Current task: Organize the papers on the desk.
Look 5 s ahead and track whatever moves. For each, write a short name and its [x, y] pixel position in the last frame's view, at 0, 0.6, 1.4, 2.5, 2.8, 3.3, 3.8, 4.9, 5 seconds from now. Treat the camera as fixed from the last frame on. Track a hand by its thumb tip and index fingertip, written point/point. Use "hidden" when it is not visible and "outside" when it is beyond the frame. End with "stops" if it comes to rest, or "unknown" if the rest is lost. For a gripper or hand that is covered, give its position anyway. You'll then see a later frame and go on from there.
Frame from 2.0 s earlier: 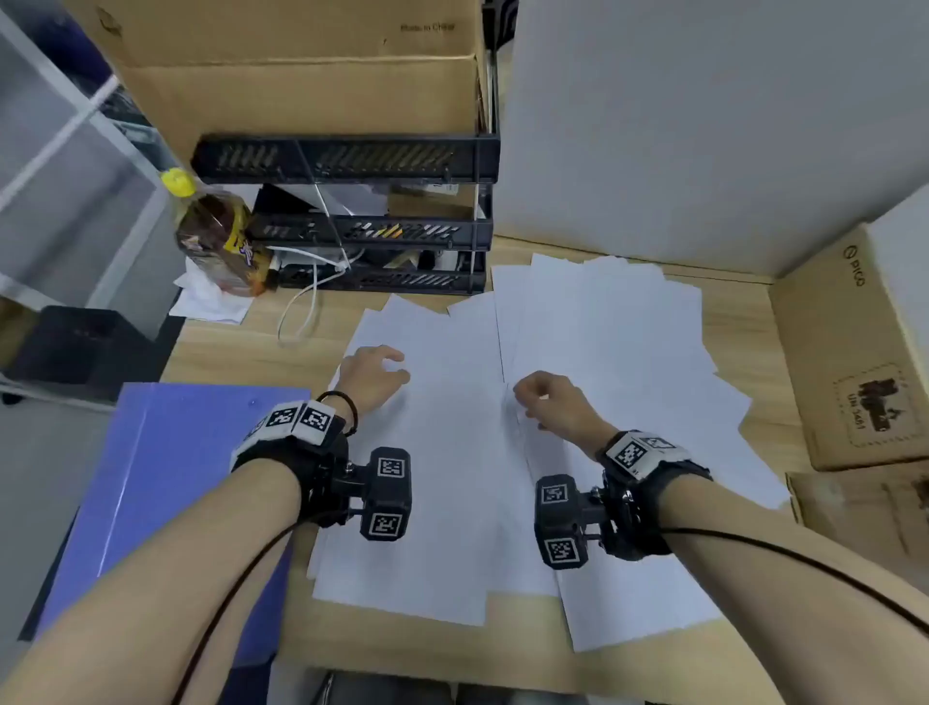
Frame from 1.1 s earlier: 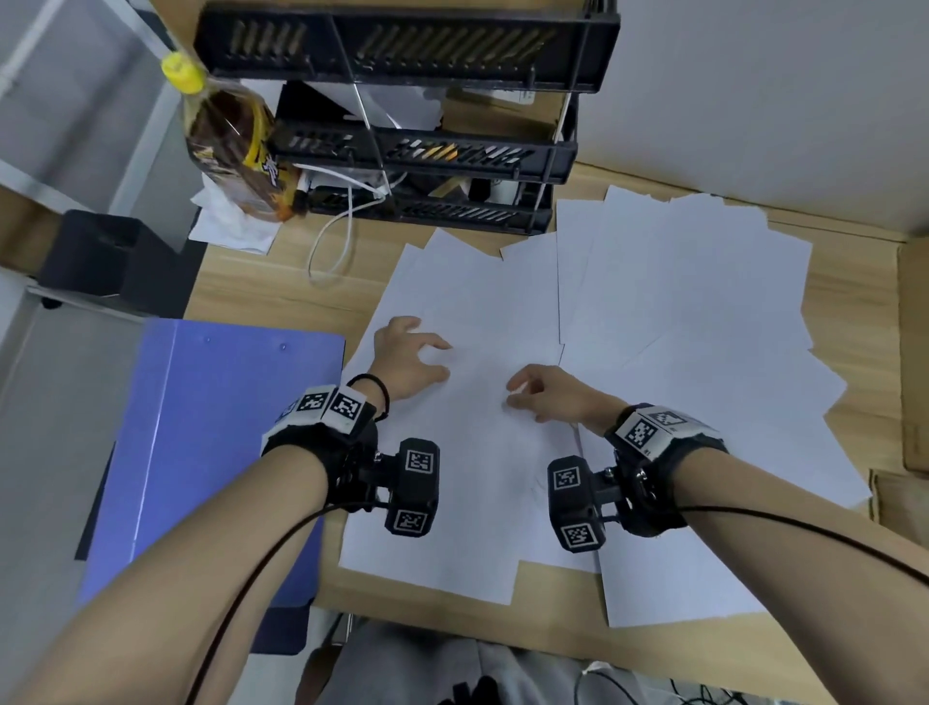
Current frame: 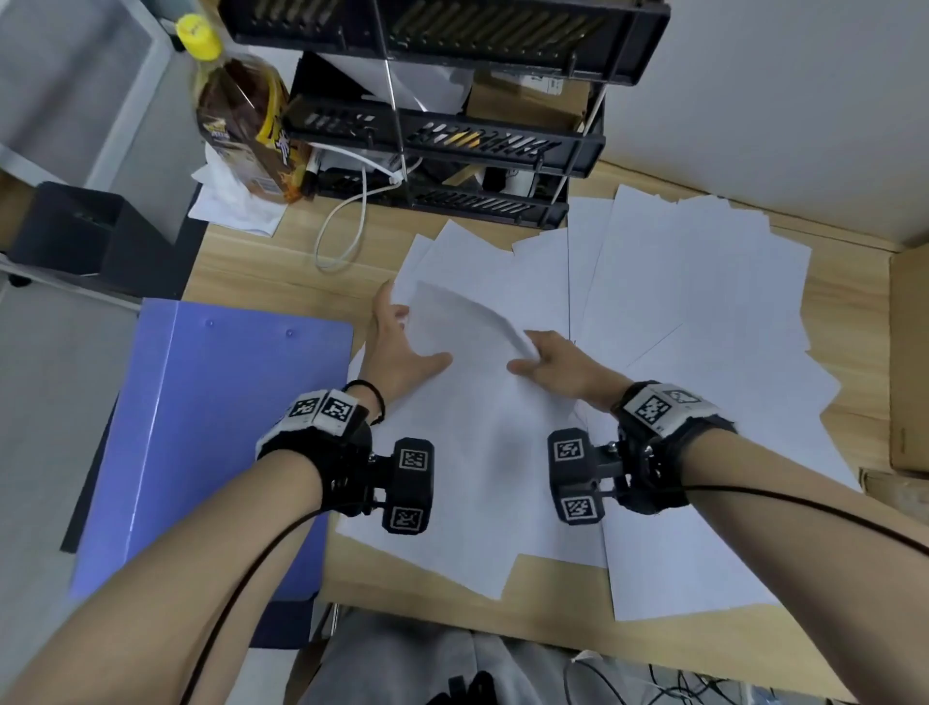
stack of white paper: [464, 429] [538, 366] [590, 403] [584, 404] [602, 400] [612, 399] [610, 383] [582, 330] [574, 330]
left hand: [449, 354]/[394, 290] [481, 311]/[488, 331] [542, 345]/[518, 330] [542, 326]/[538, 327] [567, 334]/[551, 322] [584, 331]/[584, 321] [588, 316]/[562, 291] [529, 281]/[536, 271] [503, 291]/[499, 282]
right hand: [509, 361]/[504, 361] [597, 361]/[588, 354] [660, 398]/[645, 405] [669, 382]/[716, 375] [695, 382]/[687, 380] [681, 360]/[710, 371] [678, 336]/[701, 336] [667, 305]/[646, 307] [642, 321]/[615, 320]

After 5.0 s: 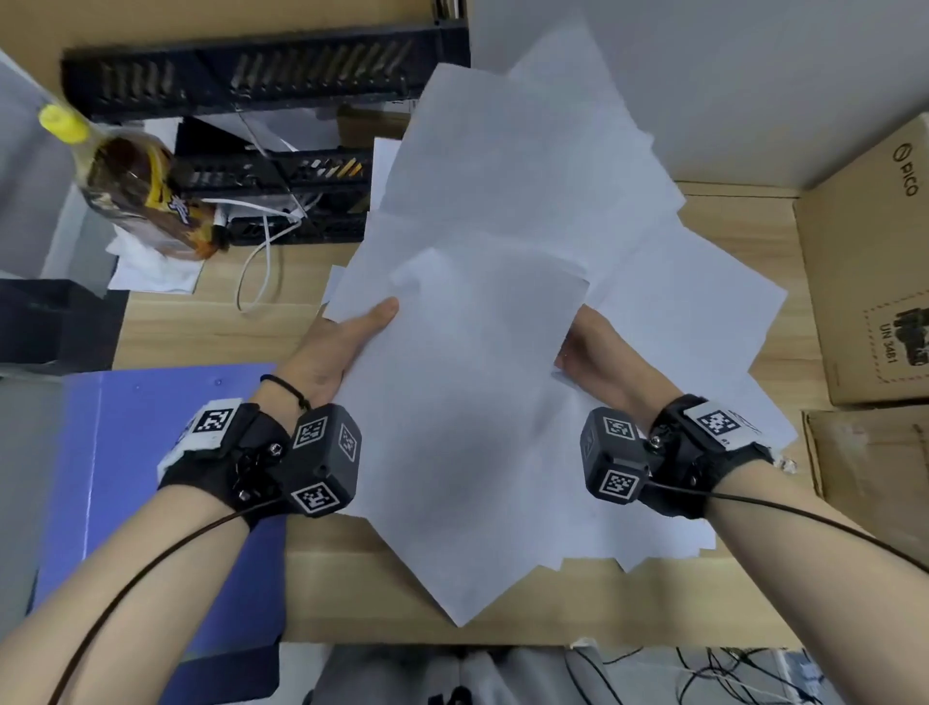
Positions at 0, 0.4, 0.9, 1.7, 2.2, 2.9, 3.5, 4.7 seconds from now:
stack of white paper: [479, 327] [469, 319] [496, 301] [502, 256] [503, 325] [489, 367] [506, 429] [521, 475]
left hand: [396, 302]/[400, 295] [403, 323]/[393, 309] [433, 348]/[433, 311] [443, 325]/[434, 275] [444, 339]/[439, 280] [422, 360]/[431, 330] [409, 330]/[432, 342] [430, 411]/[434, 403]
right hand: [545, 307]/[525, 311] [514, 325]/[504, 301] [553, 353]/[548, 323] [560, 322]/[565, 279] [571, 325]/[571, 283] [572, 383]/[544, 345] [568, 377]/[550, 367] [577, 430]/[567, 432]

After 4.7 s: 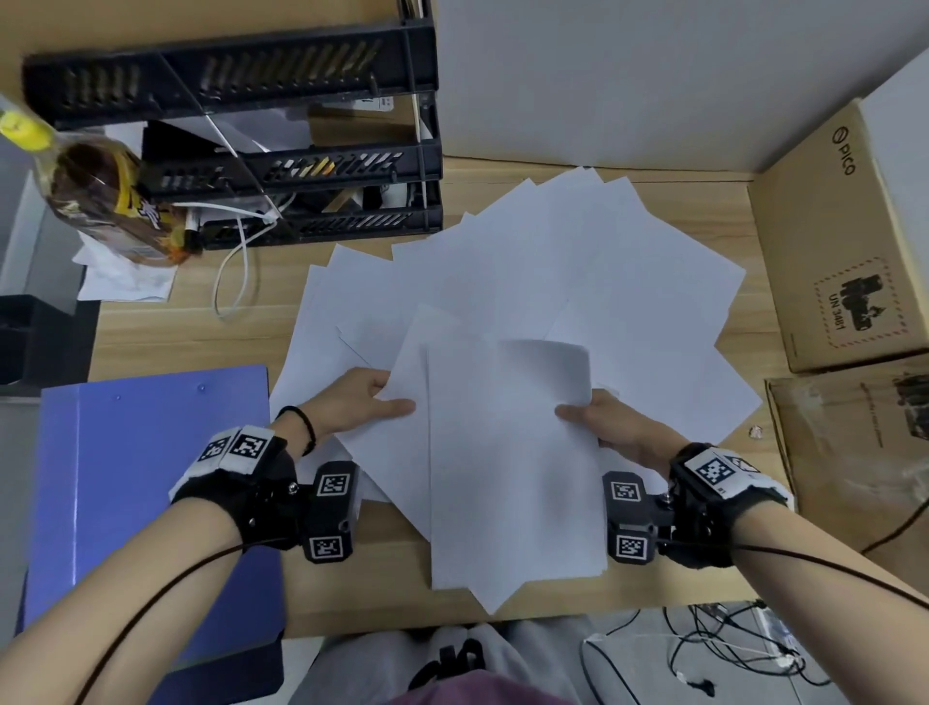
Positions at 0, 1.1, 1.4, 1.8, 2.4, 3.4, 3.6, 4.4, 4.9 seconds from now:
stack of white paper: [508, 458] [439, 467] [420, 484] [417, 489] [405, 484] [397, 303] [399, 323] [415, 320] [419, 300]
left hand: [416, 402]/[420, 394] [353, 364]/[353, 358] [356, 381]/[369, 379] [315, 400]/[329, 405] [337, 451]/[339, 422] [337, 335]/[335, 295] [338, 359]/[338, 314] [347, 324]/[332, 281] [313, 313]/[326, 284]
right hand: [559, 411]/[550, 414] [489, 406]/[478, 412] [453, 412]/[451, 418] [459, 405]/[448, 413] [421, 399]/[414, 397] [477, 272]/[457, 263] [480, 316]/[456, 295] [477, 313]/[459, 278] [529, 291]/[493, 249]

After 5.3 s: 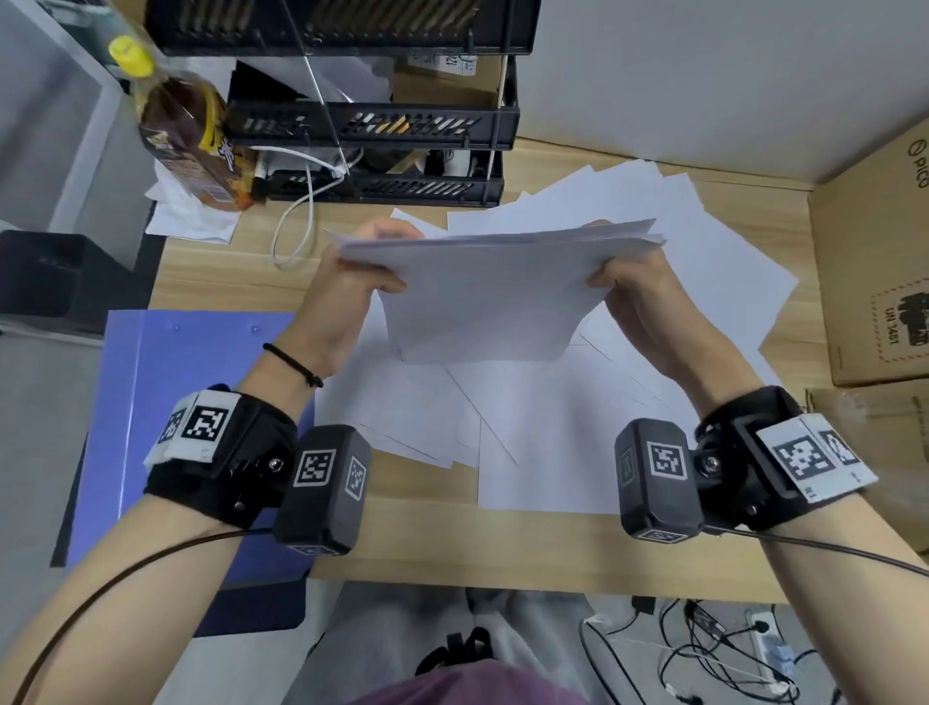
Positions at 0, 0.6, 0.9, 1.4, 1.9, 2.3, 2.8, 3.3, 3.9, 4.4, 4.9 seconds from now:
stack of white paper: [491, 291] [504, 286] [498, 285] [487, 388] [479, 306] [500, 300] [503, 302] [502, 321] [517, 213] [439, 333] [364, 406]
left hand: [400, 291]/[428, 244] [428, 311]/[435, 276] [428, 318]/[431, 284] [442, 309]/[447, 279] [399, 275]/[384, 252] [391, 307]/[388, 275] [389, 313]/[399, 281] [392, 314]/[399, 296] [404, 264]/[408, 257] [400, 362]/[407, 338] [268, 389]/[267, 381]
right hand: [594, 284]/[565, 247] [562, 321]/[547, 284] [558, 309]/[542, 278] [545, 340]/[565, 356] [586, 314]/[575, 291] [608, 308]/[596, 275] [618, 326]/[598, 293] [613, 333]/[590, 321] [619, 268]/[606, 258] [555, 323]/[538, 334] [401, 391]/[394, 389]

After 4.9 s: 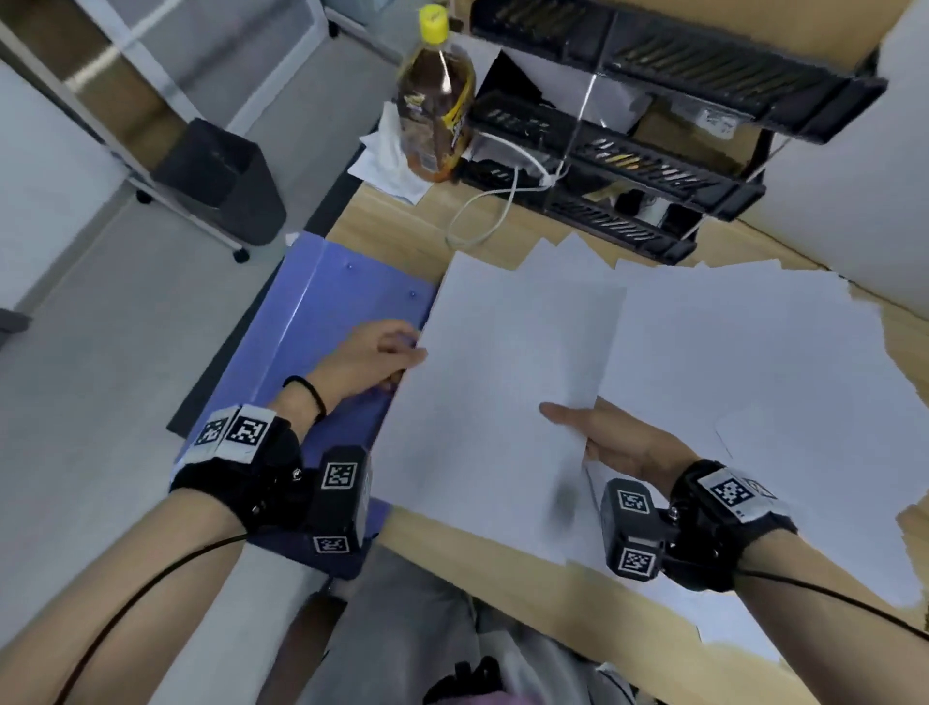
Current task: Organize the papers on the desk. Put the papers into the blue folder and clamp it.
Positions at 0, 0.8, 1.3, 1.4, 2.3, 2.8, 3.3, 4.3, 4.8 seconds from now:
stack of white paper: [501, 407] [423, 369] [616, 375] [685, 396] [625, 335] [596, 394] [605, 460] [636, 417] [616, 427]
blue folder: [319, 378] [323, 387] [543, 368] [596, 388] [701, 463] [560, 393] [532, 401] [546, 395] [546, 395]
left hand: [426, 355]/[426, 347] [271, 353]/[266, 361] [488, 341]/[487, 332] [544, 358]/[543, 350] [607, 294]/[627, 312] [459, 285]/[500, 261] [409, 314]/[436, 285] [508, 346]/[529, 331] [567, 335]/[573, 332]
right hand: [541, 408]/[529, 402] [454, 389]/[449, 400] [691, 407]/[675, 388] [765, 436]/[747, 414] [645, 368]/[622, 358] [639, 425]/[620, 416] [659, 482]/[643, 466] [683, 410]/[675, 408] [668, 434]/[659, 414]

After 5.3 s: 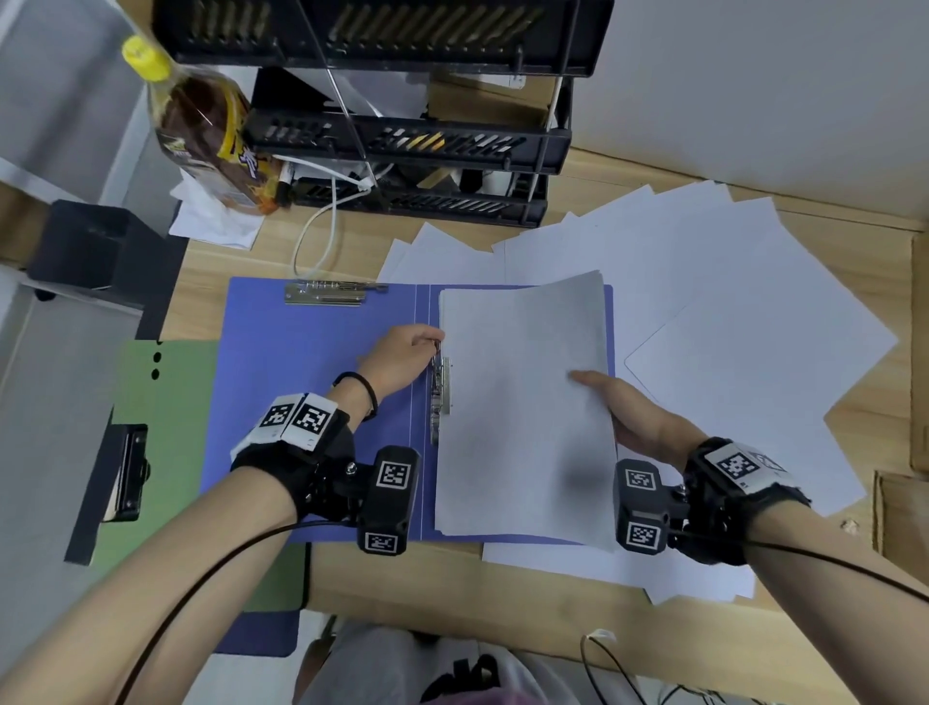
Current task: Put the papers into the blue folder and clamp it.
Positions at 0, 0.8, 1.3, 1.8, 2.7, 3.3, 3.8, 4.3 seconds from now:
stack of white paper: [525, 411] [523, 421] [526, 421] [486, 457] [476, 462] stops
blue folder: [421, 411] [421, 411] [417, 437] [383, 432] stops
loose white paper sheets: [726, 331] [726, 331] [726, 331] [726, 331] [669, 369] [676, 357] [660, 336] [664, 327]
left hand: [434, 343]/[449, 336] [435, 457]/[428, 445] [431, 389]/[433, 399] [474, 366]/[487, 365] [628, 264]/[614, 276] [649, 265]/[615, 272] [649, 274]/[609, 260] [633, 295]/[608, 283]
right hand: [571, 376]/[550, 389] [558, 387]/[553, 398] [594, 380]/[596, 377] [610, 446]/[597, 434] [717, 360]/[716, 341] [729, 248]/[770, 246] [709, 258]/[775, 224] [708, 265]/[713, 260]

